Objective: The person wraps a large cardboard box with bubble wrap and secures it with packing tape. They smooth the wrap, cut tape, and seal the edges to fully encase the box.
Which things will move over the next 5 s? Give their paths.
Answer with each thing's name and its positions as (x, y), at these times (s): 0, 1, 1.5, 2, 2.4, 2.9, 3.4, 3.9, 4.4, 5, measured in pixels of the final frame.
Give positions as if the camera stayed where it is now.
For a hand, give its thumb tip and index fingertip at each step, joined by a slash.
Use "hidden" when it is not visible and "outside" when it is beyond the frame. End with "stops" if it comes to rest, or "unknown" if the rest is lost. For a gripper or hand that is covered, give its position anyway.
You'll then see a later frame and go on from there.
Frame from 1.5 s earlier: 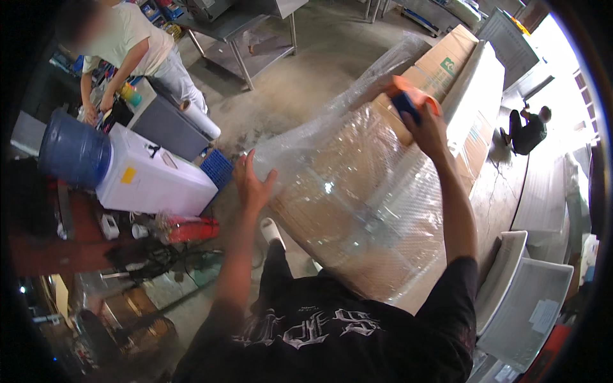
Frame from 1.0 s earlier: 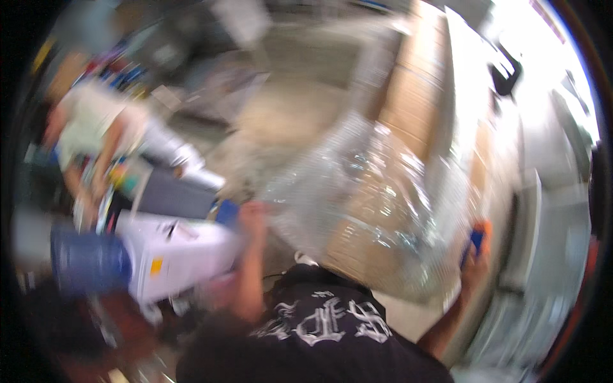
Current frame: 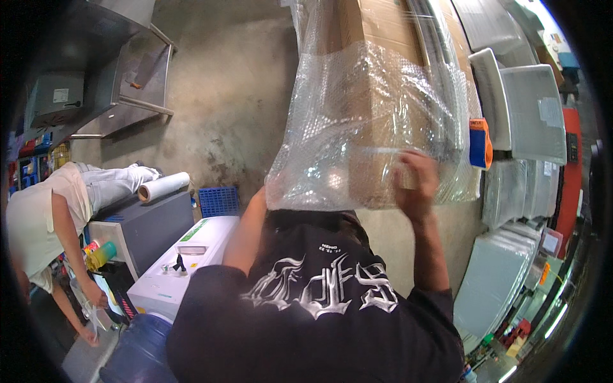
sheet of bubble wrap: (326, 142) (308, 118) (320, 137) (318, 140) (329, 137) (353, 119) (344, 100) (320, 100) (320, 97) (326, 98)
left hand: (278, 173)/(289, 177) (273, 173)/(263, 158) (271, 181)/(275, 180) (275, 195)/(270, 179) (275, 190)/(271, 171) (317, 122)/(315, 112) (309, 94)/(295, 87) (277, 134)/(277, 139) (283, 145)/(272, 135) (305, 162)/(295, 164)
right hand: (399, 169)/(405, 158) (268, 144)/(270, 139) (329, 196)/(330, 185) (315, 209)/(309, 194) (307, 207)/(308, 195) (341, 213)/(346, 203) (348, 167)/(352, 160) (353, 140)/(354, 137) (353, 131)/(351, 125) (350, 130)/(351, 121)

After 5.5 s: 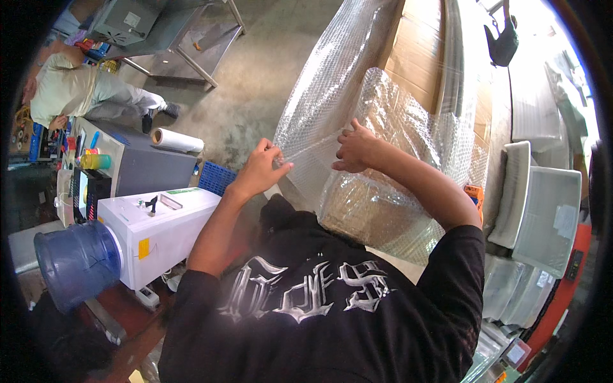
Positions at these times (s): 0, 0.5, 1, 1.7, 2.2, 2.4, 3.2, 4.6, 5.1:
sheet of bubble wrap: (326, 117) (328, 120) (323, 120) (335, 137) (349, 159) (349, 172) (349, 170) (363, 168) (376, 180)
left hand: (286, 163)/(278, 159) (287, 167)/(284, 163) (286, 172)/(283, 169) (310, 213)/(304, 208) (345, 234)/(342, 225) (350, 237)/(347, 224) (354, 242)/(355, 222) (351, 223)/(351, 205) (347, 227)/(352, 213)
right hand: (336, 166)/(347, 158) (338, 174)/(349, 164) (333, 181)/(351, 171) (343, 175)/(350, 166) (352, 178)/(349, 166) (364, 180)/(359, 173) (352, 200)/(351, 208) (359, 212)/(374, 235) (450, 220)/(450, 218)

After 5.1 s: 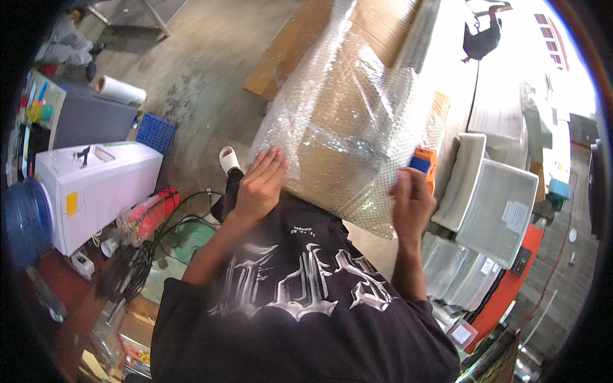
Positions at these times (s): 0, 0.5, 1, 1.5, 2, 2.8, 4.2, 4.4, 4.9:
blue and orange tape dispenser: (423, 167) (418, 173) (313, 140) (298, 155) (359, 196) (389, 216) (395, 191) (373, 185) (268, 44)
sheet of bubble wrap: (316, 124) (309, 122) (308, 91) (322, 93) (319, 114) (328, 117) (337, 106) stops
left hand: (278, 176)/(284, 159) (290, 188)/(289, 163) (301, 187)/(299, 165) (307, 191)/(301, 171) (305, 189)/(298, 172) (320, 201)/(320, 166) (326, 126)/(316, 87) (307, 114)/(300, 85) (177, 88)/(180, 100)
right hand: (400, 176)/(400, 175) (400, 182)/(413, 186) (326, 149)/(340, 145) (296, 148)/(331, 156) (356, 195)/(383, 203) (386, 212)/(404, 218) (395, 210)/(398, 208) (373, 205)/(374, 202) (269, 60)/(277, 67)

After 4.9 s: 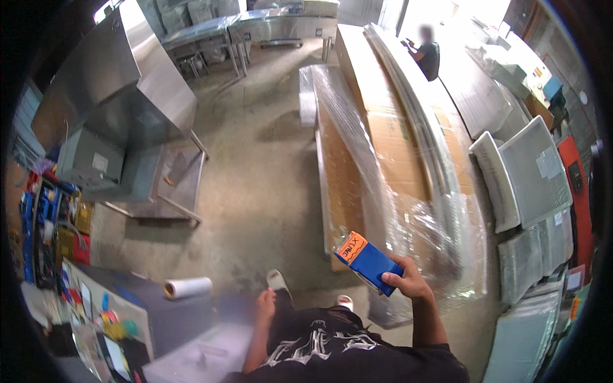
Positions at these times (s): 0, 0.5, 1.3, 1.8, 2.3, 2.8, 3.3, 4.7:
blue and orange tape dispenser: (369, 262) (286, 193) (268, 58) (295, 24) outside outside stops
roll of bubble wrap: (307, 105) (307, 105) (307, 105) (307, 105) (307, 105) (307, 105) (307, 105) (345, 29)
left hand: (269, 288)/(274, 294) (217, 206)/(220, 211) (237, 112)/(235, 117) (243, 66)/(244, 70) (266, 51)/(266, 54) (285, 41)/(284, 44) (276, 49)/(279, 47) (344, 18)/(348, 21)
right hand: (381, 276)/(377, 268) (287, 202)/(296, 208) (264, 66)/(273, 71) (291, 28)/(298, 31) outside (322, 23)/(324, 25) (302, 105)/(288, 112) outside/(315, 2)

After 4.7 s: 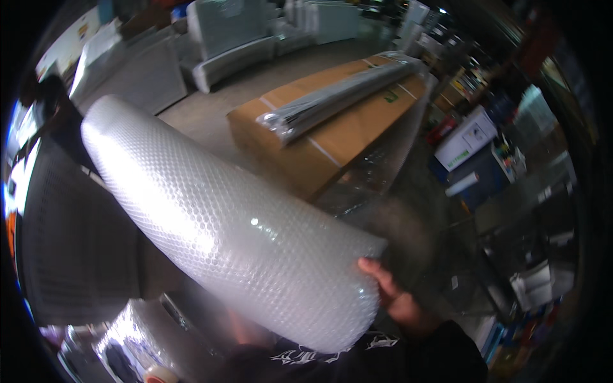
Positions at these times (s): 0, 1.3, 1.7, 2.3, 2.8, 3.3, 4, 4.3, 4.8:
roll of bubble wrap: (230, 230) (359, 122) (373, 92) (376, 83) (381, 81) (363, 101) (407, 90) (402, 91) (407, 71)
left hand: (220, 233)/(221, 222) (402, 139)/(382, 126) (413, 127)/(397, 115) (403, 122)/(400, 126) (412, 123)/(415, 129) (429, 128)/(421, 132) (483, 191)/(472, 210) (472, 122)/(466, 134) (449, 113)/(453, 131)
right hand: (361, 262)/(346, 256) (446, 132)/(437, 129) (429, 115)/(418, 111) (418, 66)/(418, 62) (402, 54)/(399, 49) (365, 55)/(345, 57) (346, 13)/(327, 19) (353, 30)/(345, 27) (392, 57)/(381, 51)

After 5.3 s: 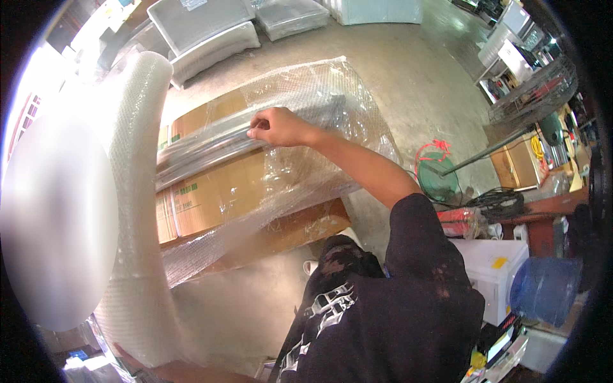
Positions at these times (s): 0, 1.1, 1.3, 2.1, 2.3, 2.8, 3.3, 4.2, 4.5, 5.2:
roll of bubble wrap: (134, 211) (145, 214) (139, 207) (187, 118) (243, 73) (356, 60) (406, 72) (392, 112) (391, 121) (388, 116)
sheet of bubble wrap: (297, 196) (297, 196) (297, 196) (116, 140) (156, 82) (240, 67) (314, 87) (294, 143) (290, 149) (279, 144)
left hand: (116, 341)/(113, 336) (224, 339)/(213, 342) (230, 321)/(220, 336) (293, 373)/(278, 362) (343, 375)/(327, 369) (442, 347)/(425, 347) (460, 260)/(449, 261) (415, 220)/(420, 230) (409, 214)/(415, 226) (409, 211)/(415, 221)
right hand: (248, 135)/(253, 128) (244, 66)/(247, 71) (225, 70)/(229, 76) (191, 27)/(186, 37) outside/(205, 4) outside outside (312, 31)/(309, 35) (314, 38)/(309, 37) (333, 24)/(329, 16)

